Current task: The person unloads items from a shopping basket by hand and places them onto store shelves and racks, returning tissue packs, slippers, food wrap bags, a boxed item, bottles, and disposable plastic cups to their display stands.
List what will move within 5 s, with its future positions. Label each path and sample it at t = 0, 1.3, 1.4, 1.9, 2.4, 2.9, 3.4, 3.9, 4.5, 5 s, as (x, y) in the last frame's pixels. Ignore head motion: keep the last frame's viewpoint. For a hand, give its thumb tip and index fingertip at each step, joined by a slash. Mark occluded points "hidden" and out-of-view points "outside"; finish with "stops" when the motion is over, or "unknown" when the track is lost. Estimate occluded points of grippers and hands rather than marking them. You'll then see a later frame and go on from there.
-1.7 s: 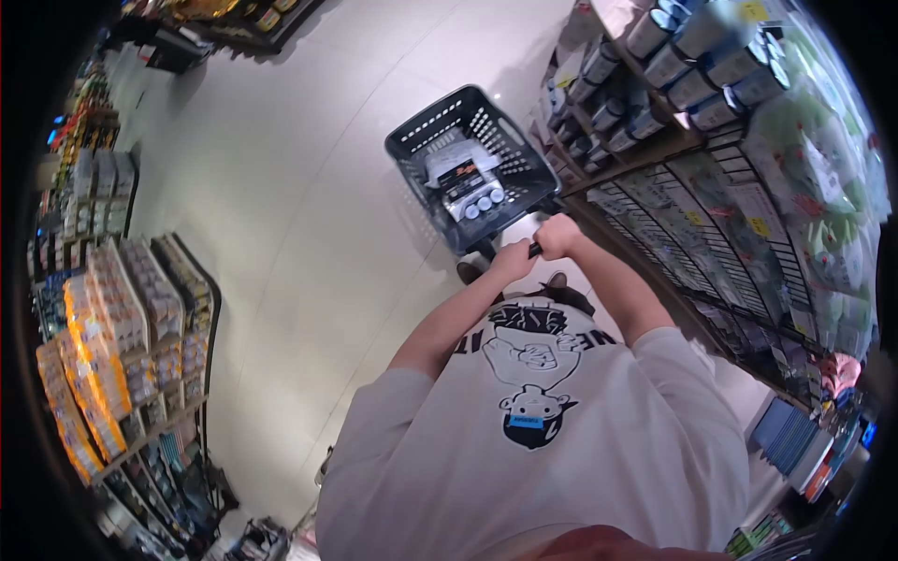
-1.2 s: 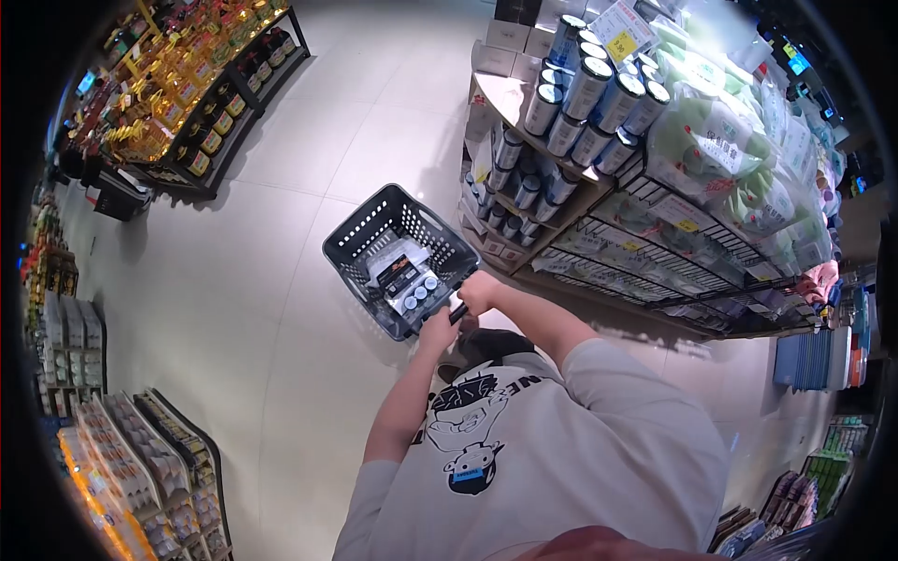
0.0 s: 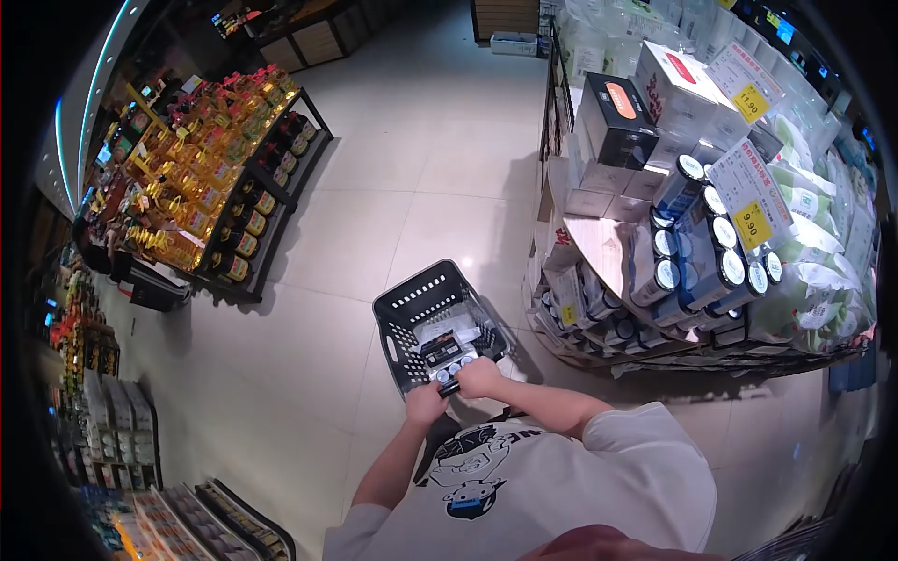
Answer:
dark plastic wheeled shopping basket: (442, 330) (414, 216) (417, 212) (426, 209) (425, 222) (405, 199) (394, 203) (402, 210) (406, 189) (406, 189)
black box with orange lettering: (439, 348) (439, 348) (439, 348) (439, 348) (437, 277) (428, 237) (432, 219) (470, 218) (532, 148) (641, 108)
left hand: (446, 395)/(438, 391) (387, 270)/(387, 267) (386, 268)/(386, 264) (393, 256)/(383, 252) (384, 253)/(376, 251) (376, 241)/(369, 245) (377, 238)/(375, 245) (385, 238)/(389, 231) (454, 105)/(479, 95) (578, 66)/(587, 48)
right hand: (465, 391)/(469, 385) (399, 271)/(411, 271) (392, 256)/(406, 267) (449, 268)/(451, 263) (437, 269)/(447, 260) (419, 234)/(433, 218) (384, 209)/(416, 204) (393, 202)/(436, 201) (466, 149)/(460, 97) (578, 101)/(580, 43)

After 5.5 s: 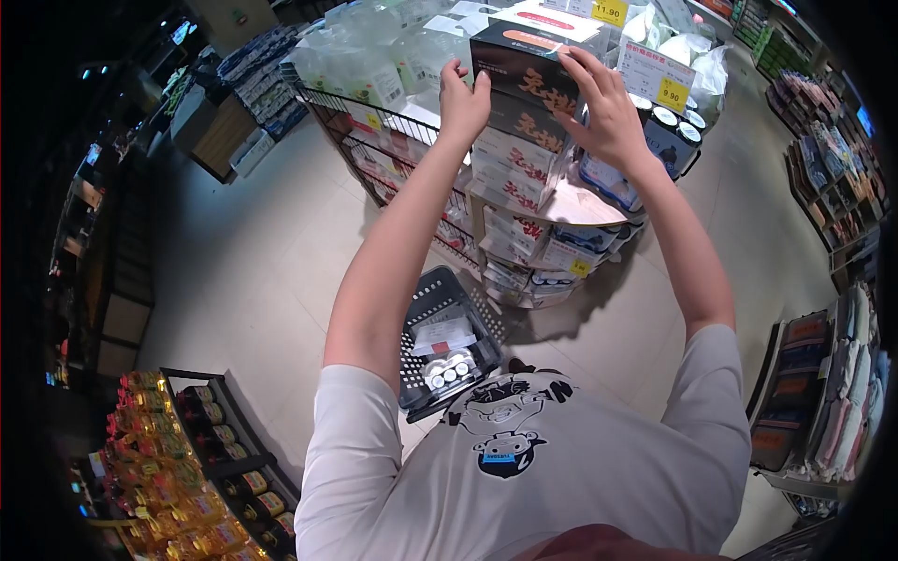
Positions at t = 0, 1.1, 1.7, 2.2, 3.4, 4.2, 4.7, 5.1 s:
dark plastic wheeled shopping basket: (448, 341) (404, 365) (415, 386) (456, 399) (508, 384) (520, 450) (533, 461) (561, 424)
black box with orange lettering: (528, 70) (537, 88) stops
left hand: (480, 75)/(457, 63) (445, 426)/(440, 422) (481, 443)/(480, 437) (524, 442)/(516, 440) (517, 434)/(504, 428) (558, 480)/(552, 467) (566, 492)/(561, 479) (570, 478)/(558, 476)
right hand: (566, 111)/(564, 57) (464, 414)/(461, 410) (492, 429)/(493, 425) (533, 428)/(531, 422) (530, 423)/(527, 416) (578, 471)/(577, 462) (584, 481)/(585, 473) (587, 470)/(584, 464)

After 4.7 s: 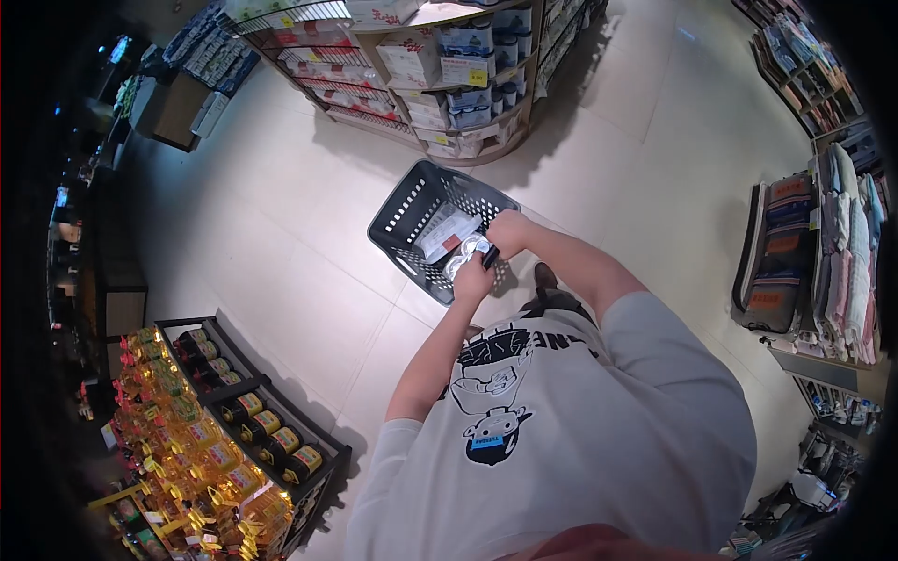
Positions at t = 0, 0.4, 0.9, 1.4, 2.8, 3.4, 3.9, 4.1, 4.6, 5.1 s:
dark plastic wheeled shopping basket: (442, 230) (479, 193) (498, 175) (463, 171) (462, 164) (464, 165) (462, 166) (452, 165) (427, 183) (394, 203)
left hand: (492, 272)/(485, 258) (495, 256)/(482, 256) (487, 238)/(473, 234) (488, 230)/(476, 237) (476, 219)/(467, 226) (478, 214)/(466, 224) (477, 216)/(462, 226) (476, 219)/(465, 225) (478, 220)/(470, 226) (458, 213)/(463, 226)
right hand: (507, 250)/(506, 242) (509, 240)/(505, 234) (502, 221)/(496, 217) (497, 215)/(494, 214) (524, 22)/(529, 14) (527, 20)/(538, 18) (526, 20)/(538, 17) (536, 22)/(545, 23) (587, 169)/(589, 171) (440, 186)/(439, 186)

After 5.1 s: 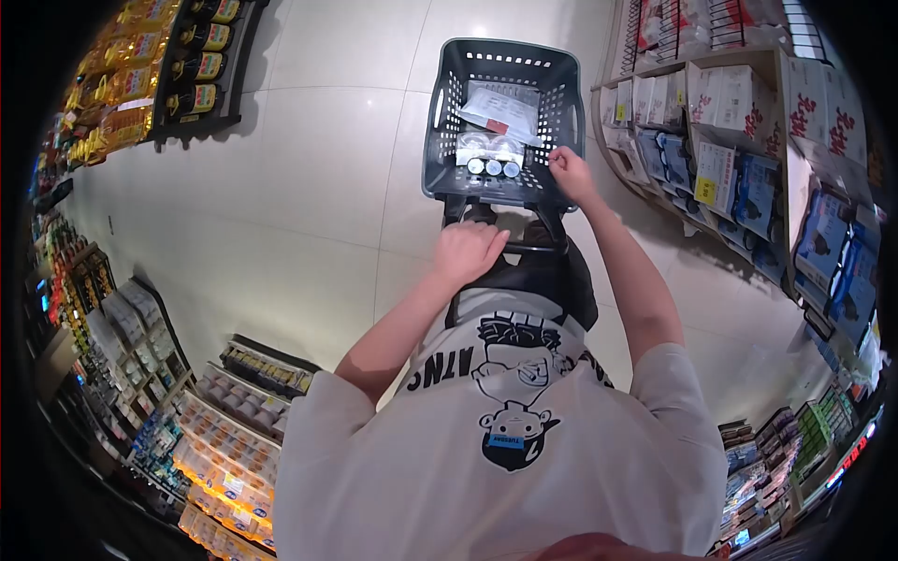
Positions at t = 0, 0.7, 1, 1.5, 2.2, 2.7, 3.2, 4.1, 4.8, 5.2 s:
dark plastic wheeled shopping basket: (504, 126) (490, 114) (489, 111) (497, 103) (570, 179) (605, 225) (607, 211) stops
blue three-roll pack of bags: (492, 165) (487, 172) (486, 152) (522, 98) (691, 309) (773, 308) (774, 281) (769, 274) (769, 274) (766, 265)
blue three-roll pack of bags: (768, 261) (768, 261) (768, 261) (768, 261) (768, 261) (768, 261) (768, 261) (774, 281) stops
left hand: (506, 236)/(489, 242) (481, 239)/(478, 235) (483, 231)/(479, 231) (494, 227)/(486, 238) (517, 242)/(498, 248) (537, 260)/(525, 253) (537, 264)/(525, 240) stops
right hand: (551, 163)/(552, 158) (498, 183)/(497, 160) (493, 164)/(500, 149) (535, 116)/(534, 115) (686, 324)/(691, 331) (762, 325)/(774, 331) (774, 291)/(785, 300) (766, 302)/(778, 305) (763, 294)/(769, 297) (755, 275)/(761, 273)

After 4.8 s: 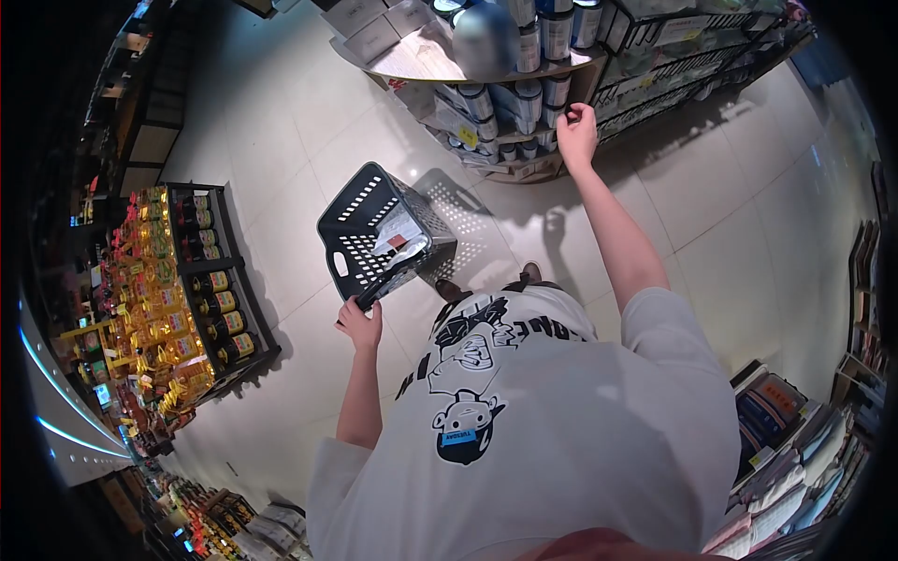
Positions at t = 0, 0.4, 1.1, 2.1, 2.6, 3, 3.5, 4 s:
dark plastic wheeled shopping basket: (382, 234) (383, 236) (357, 244) (316, 250) (286, 213) (278, 172) (266, 133) (245, 124)
left hand: (377, 304)/(354, 296) (378, 305)/(354, 296) (369, 311)/(356, 305) (347, 305)/(346, 308) (306, 256)/(306, 258) (294, 222)/(294, 224) (273, 171)/(272, 176) (252, 147)/(253, 151)
right hand: (559, 115)/(574, 107) (536, 119)/(545, 108) (591, 306)/(595, 310) (356, 301)/(364, 292) (319, 245)/(322, 241) (307, 209)/(310, 207) (283, 158)/(287, 157) (256, 142)/(259, 138)

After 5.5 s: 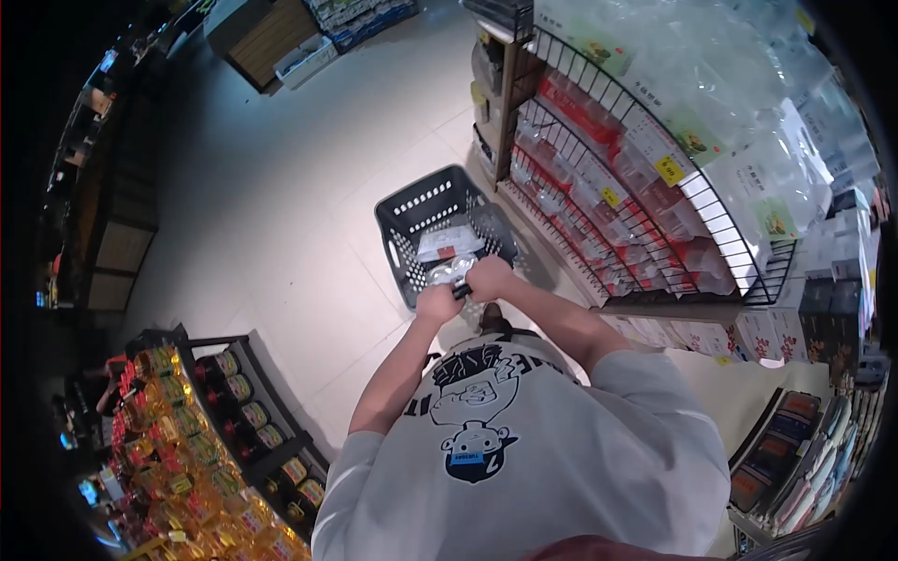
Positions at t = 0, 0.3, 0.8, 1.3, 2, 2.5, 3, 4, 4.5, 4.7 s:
dark plastic wheeled shopping basket: (442, 237) (437, 209) (407, 180) (399, 165) (406, 166) (390, 163) (368, 161) (451, 182) stops
red-labeled pack of plastic cups: (449, 243) (449, 243) (449, 243) (449, 243) (445, 241) (437, 159) (476, 156) (496, 219) (538, 238) (533, 237)
left hand: (463, 300)/(453, 296) (448, 277)/(441, 272) (432, 238)/(423, 240) (415, 214)/(412, 225) (408, 220)/(407, 219) (395, 203)/(391, 214) (385, 186)/(392, 189) (454, 215)/(460, 207) (511, 269)/(523, 224) (507, 236)/(525, 203)
right hand: (479, 295)/(483, 286) (465, 267)/(465, 262) (444, 232)/(448, 227) (438, 192)/(441, 192) (445, 205)/(445, 207) (406, 111)/(406, 114) (438, 86)/(437, 84) (590, 282)/(564, 269) (570, 316)/(594, 297) (578, 280)/(603, 264)

